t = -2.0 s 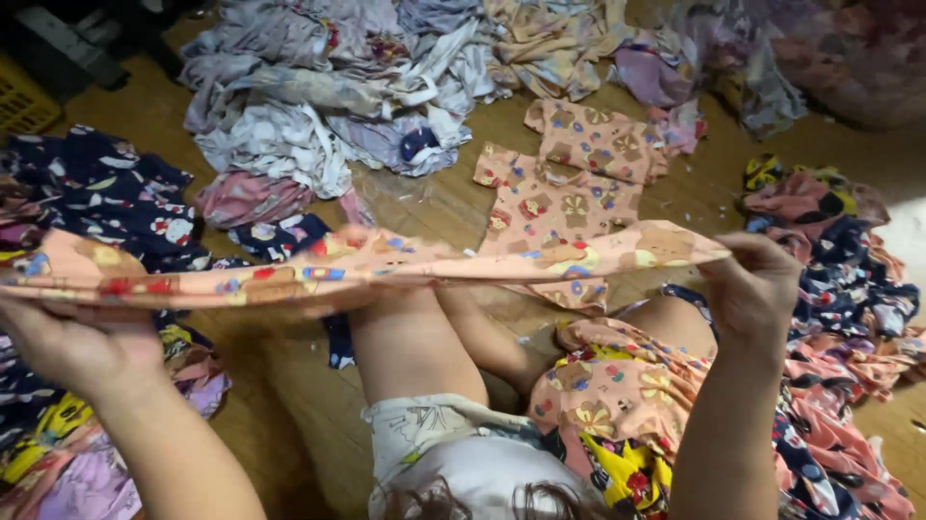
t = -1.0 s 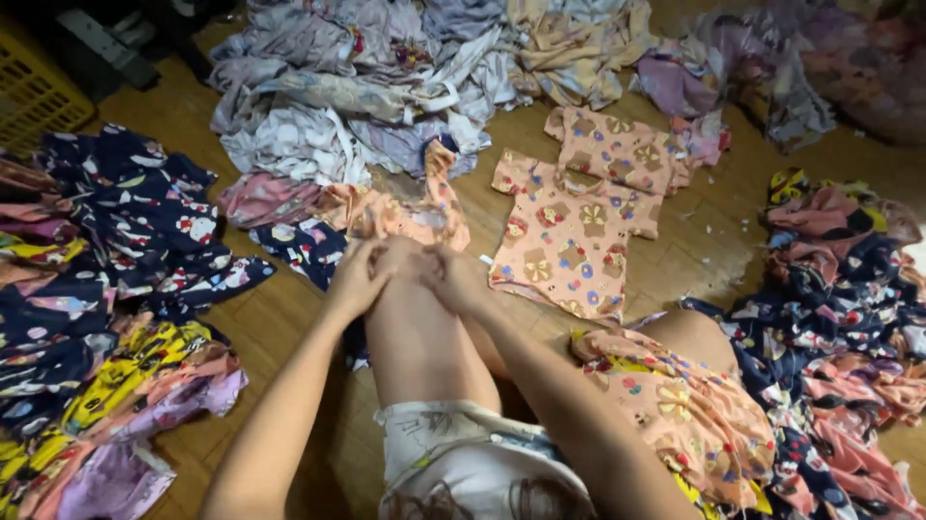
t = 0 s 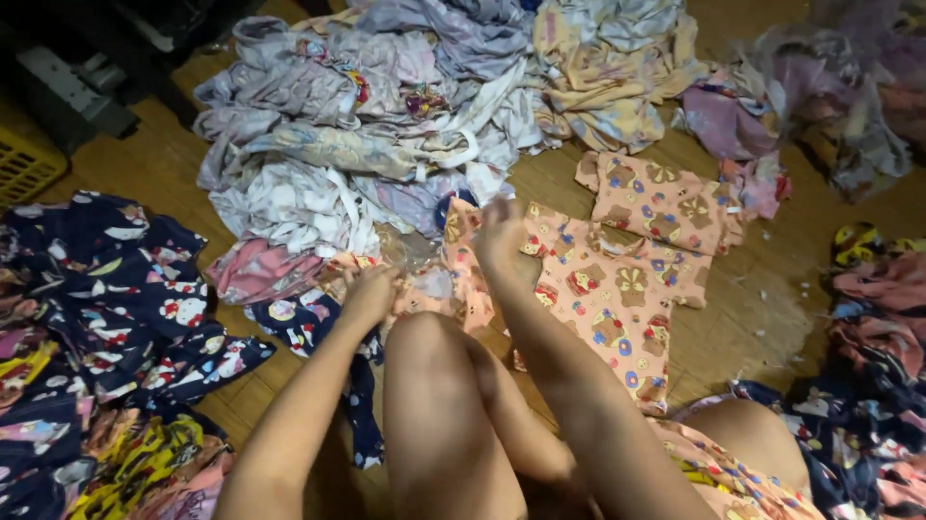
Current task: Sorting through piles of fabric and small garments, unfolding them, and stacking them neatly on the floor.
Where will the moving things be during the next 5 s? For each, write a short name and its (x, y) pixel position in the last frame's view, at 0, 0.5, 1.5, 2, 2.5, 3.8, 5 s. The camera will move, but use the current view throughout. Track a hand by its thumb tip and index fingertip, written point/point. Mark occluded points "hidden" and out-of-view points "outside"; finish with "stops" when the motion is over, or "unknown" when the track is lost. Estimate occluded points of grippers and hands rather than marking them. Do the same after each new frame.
peach bear-print pants: (427, 282) (418, 219) outside (799, 422) (774, 347) (643, 295) hidden
peach bear-print T-shirt: (611, 300) (611, 300) (611, 300) (611, 300) (611, 300) (611, 300) (600, 332)
left hand: (395, 283)/(401, 275) (358, 205)/(349, 192) (698, 455)/(752, 438) (650, 387)/(671, 354) (618, 408)/(632, 405) (556, 264)/(539, 249) (516, 362)/(522, 359)
right hand: (474, 212)/(473, 202) (491, 212)/(502, 190) outside outside (919, 260)/outside (701, 303)/(730, 253) (687, 371)/(680, 356)

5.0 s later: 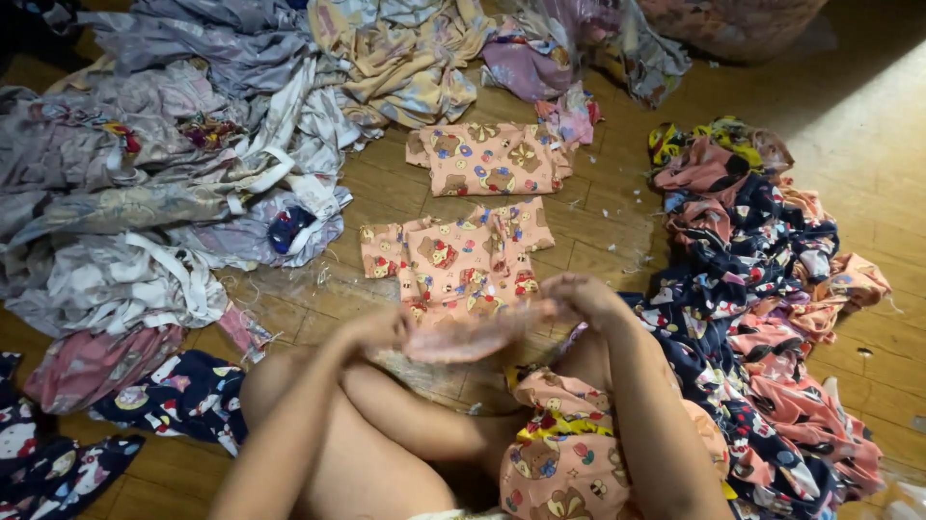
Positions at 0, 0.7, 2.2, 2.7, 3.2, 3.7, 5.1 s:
peach bear-print T-shirt: (463, 282) (457, 215) (502, 151) stops
pink garment with black dots: (700, 231) (700, 231) (736, 191) (668, 296) (613, 435) stops
pink T-shirt with black dots: hidden hidden hidden hidden (801, 345) (815, 329) (489, 374)
left hand: (400, 339)/(408, 333) (451, 248)/(451, 224) (388, 266)/(378, 256) (597, 352)/(600, 324) (466, 395)/(477, 384) (379, 341)/(387, 332) (438, 430)/(417, 432)
right hand: (549, 289)/(543, 278) (477, 227)/(491, 205) (762, 170)/(757, 187) (792, 269)/(771, 257) (811, 388)/(796, 376) (858, 300)/(860, 298) (664, 242)/(679, 219)

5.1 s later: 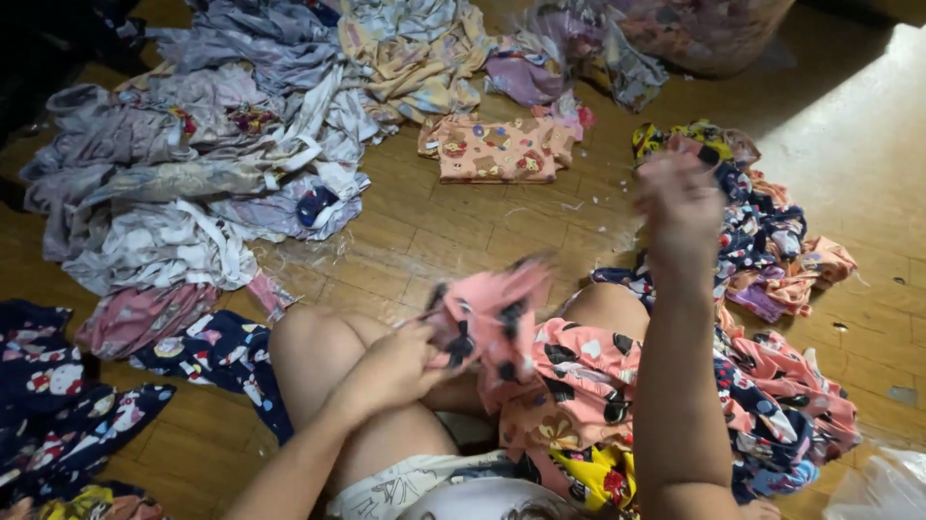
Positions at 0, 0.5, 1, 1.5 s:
pink T-shirt with black dots: (489, 321) (423, 280) (339, 353) (329, 343)
left hand: (444, 367)/(425, 371) (448, 314)/(430, 332) (302, 321)/(299, 279) (280, 412)/(275, 400)
right hand: (634, 192)/(646, 172) (454, 332)/(442, 315) (435, 258)/(440, 240) (406, 363)/(412, 354)

